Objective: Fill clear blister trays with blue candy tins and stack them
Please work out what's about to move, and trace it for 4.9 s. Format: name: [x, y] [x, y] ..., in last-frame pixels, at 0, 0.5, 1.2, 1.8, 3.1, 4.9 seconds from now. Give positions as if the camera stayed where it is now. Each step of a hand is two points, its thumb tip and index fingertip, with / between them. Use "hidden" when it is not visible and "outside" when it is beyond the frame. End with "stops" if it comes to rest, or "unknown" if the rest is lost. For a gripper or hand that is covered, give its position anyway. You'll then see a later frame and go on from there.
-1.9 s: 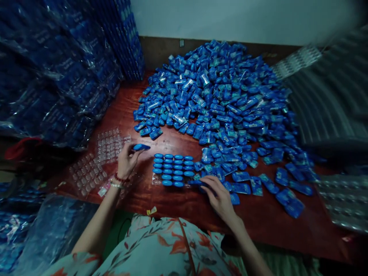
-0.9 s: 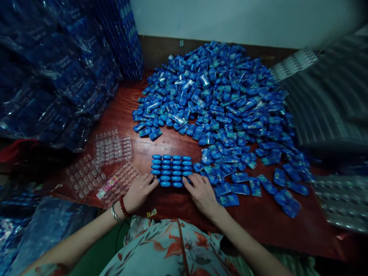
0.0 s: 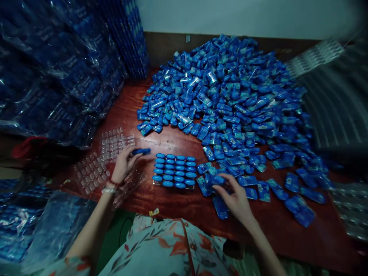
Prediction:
clear blister tray of blue tins: [174, 172] [174, 172] [174, 172] [174, 172] [177, 170] [176, 162]
blue candy tin: [141, 152] [149, 181] [152, 182] [155, 176] hidden hidden
blue candy tin: [217, 180] [195, 188] [201, 189] [197, 190] hidden hidden
left hand: [143, 153]/[142, 150] [147, 183]/[153, 177] [146, 186]/[154, 179] [152, 179]/[159, 178] [154, 182]/[162, 179] [160, 163]/[161, 152]
right hand: [214, 183]/[216, 175] [198, 192]/[195, 185] [203, 193]/[207, 186] [201, 192]/[202, 182] [195, 188]/[190, 186] unknown

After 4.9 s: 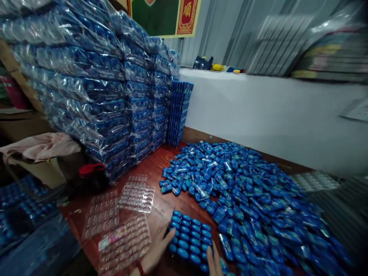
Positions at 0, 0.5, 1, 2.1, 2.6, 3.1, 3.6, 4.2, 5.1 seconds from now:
clear blister tray of blue tins: [190, 240] [163, 174] [151, 170] stops
clear blister tray: hidden hidden hidden [138, 208] [138, 204] [167, 250] outside stops
blue candy tin: hidden hidden hidden hidden hidden hidden [206, 251] [202, 242] hidden
blue candy tin: hidden hidden hidden hidden hidden hidden [221, 251] [218, 260] [192, 272]
left hand: [175, 232]/[176, 220] [155, 174]/[152, 167] unknown

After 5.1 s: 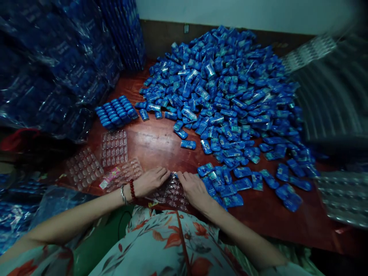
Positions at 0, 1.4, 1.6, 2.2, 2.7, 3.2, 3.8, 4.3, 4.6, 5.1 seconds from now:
blue candy tin: [175, 176] [183, 160] stops
blue candy tin: hidden hidden [154, 151] [165, 171] [171, 166] [174, 163] stops
blue candy tin: hidden [207, 164] [197, 183] [182, 173] [182, 164] stops
blue candy tin: hidden hidden hidden hidden hidden [201, 175] [165, 171] [167, 166] [168, 163] [168, 163]
blue candy tin: hidden hidden hidden hidden hidden [213, 161] [179, 174] [178, 168] [177, 165] [177, 165]
left hand: [162, 180]/[171, 175] [169, 138]/[172, 134] [152, 152]/[151, 142] [161, 176]/[169, 169] [165, 175]/[174, 166] [203, 185]/[205, 180] [153, 175]/[161, 167] [159, 172]/[161, 172] [170, 184]/[168, 183] [202, 197]/[207, 192]
right hand: [184, 181]/[177, 174] [207, 169]/[205, 160] [197, 186]/[194, 179] [182, 176]/[177, 173] [196, 172]/[185, 162] [209, 163]/[208, 157] [185, 178]/[178, 172] [174, 175]/[171, 173] [207, 181]/[204, 173] [216, 174]/[217, 170]

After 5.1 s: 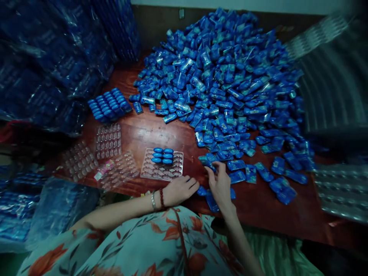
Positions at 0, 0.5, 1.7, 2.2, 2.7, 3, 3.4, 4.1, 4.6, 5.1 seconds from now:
clear blister tray: [162, 165] [162, 165] [163, 156] [159, 154] stops
blue candy tin: [201, 191] [152, 168] [154, 156] [152, 153] stops
blue candy tin: [208, 163] [167, 167] [163, 155] stops
blue candy tin: hidden hidden hidden hidden [182, 179] [160, 187] [151, 164] [154, 169] [154, 164] [154, 156]
blue candy tin: hidden hidden hidden [195, 168] [204, 172] [168, 166] [161, 165] hidden hidden [165, 157]
left hand: [193, 189]/[198, 184] [146, 171]/[153, 165] [154, 163]/[149, 149] [186, 182]/[193, 177] [185, 192]/[194, 187] [162, 191]/[167, 182] [149, 169]/[153, 161] [146, 176]/[155, 175] [147, 163]/[157, 160] [185, 164]/[189, 156]
right hand: [207, 167]/[208, 163] [175, 172]/[169, 167] [189, 183]/[195, 168] [198, 171]/[196, 161] [205, 176]/[205, 170] [175, 170]/[171, 164] [168, 167]/[164, 166] [168, 166]/[164, 166] [160, 161]/[159, 160] [217, 163]/[212, 157]

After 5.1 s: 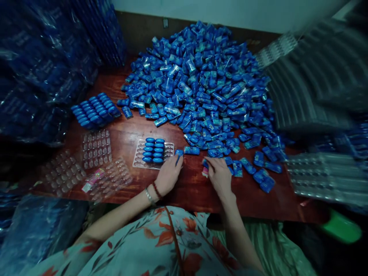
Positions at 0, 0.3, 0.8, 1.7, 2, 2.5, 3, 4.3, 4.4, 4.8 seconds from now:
blue candy tin: [179, 156] [173, 163] [161, 178] [144, 184] [142, 170] [144, 168] [147, 166] stops
blue candy tin: [192, 151] [190, 153] [193, 165] [154, 168] [155, 167] [157, 167] stops
left hand: [178, 165]/[181, 157] [181, 159]/[183, 152] [159, 179]/[157, 171] [138, 187]/[141, 181] [134, 174]/[141, 168] [146, 172]/[147, 173] [139, 171]/[141, 169] [196, 182]/[201, 170] [196, 178]/[202, 170] [201, 181]/[205, 178]
right hand: [208, 162]/[202, 156] [194, 158]/[191, 148] [193, 167]/[197, 161] [163, 171]/[160, 169] [163, 170]/[160, 170] [163, 173]/[157, 169] [170, 172]/[168, 161] [207, 155]/[196, 146] [205, 157]/[196, 147] [200, 154]/[201, 152]

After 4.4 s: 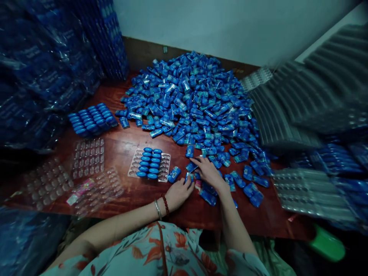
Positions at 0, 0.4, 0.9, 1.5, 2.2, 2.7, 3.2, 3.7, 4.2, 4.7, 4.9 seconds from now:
blue candy tin: hidden [190, 181] [166, 168] [135, 152] [134, 152] [134, 153] [134, 153] [134, 153] [134, 153] hidden hidden
blue candy tin: [191, 166] [192, 165] [171, 154] [166, 155] stops
blue candy tin: [174, 174] [174, 174] [174, 174] [174, 174] [174, 174] [183, 183] [141, 188] [132, 160] hidden hidden hidden
blue candy tin: hidden hidden hidden hidden hidden hidden [188, 165] [165, 163] [165, 161] stops
blue candy tin: hidden hidden hidden hidden hidden hidden hidden hidden hidden [198, 160] [187, 161]
left hand: [188, 191]/[194, 183] [194, 194]/[198, 191] [180, 201]/[182, 197] [132, 153]/[135, 151] [132, 156]/[140, 151] [179, 187]/[183, 177] [140, 193]/[145, 184] [130, 163]/[132, 154] [134, 167]/[142, 161] [167, 143]/[170, 139] [179, 134]/[186, 132]
right hand: [198, 169]/[190, 159] [193, 167]/[194, 164] [174, 155]/[173, 149] [172, 155]/[166, 153] [167, 156]/[164, 152] [189, 162]/[187, 156] [186, 166]/[189, 159] [173, 166]/[166, 161] [164, 162]/[161, 161] [196, 160]/[201, 159] [188, 162]/[190, 159]

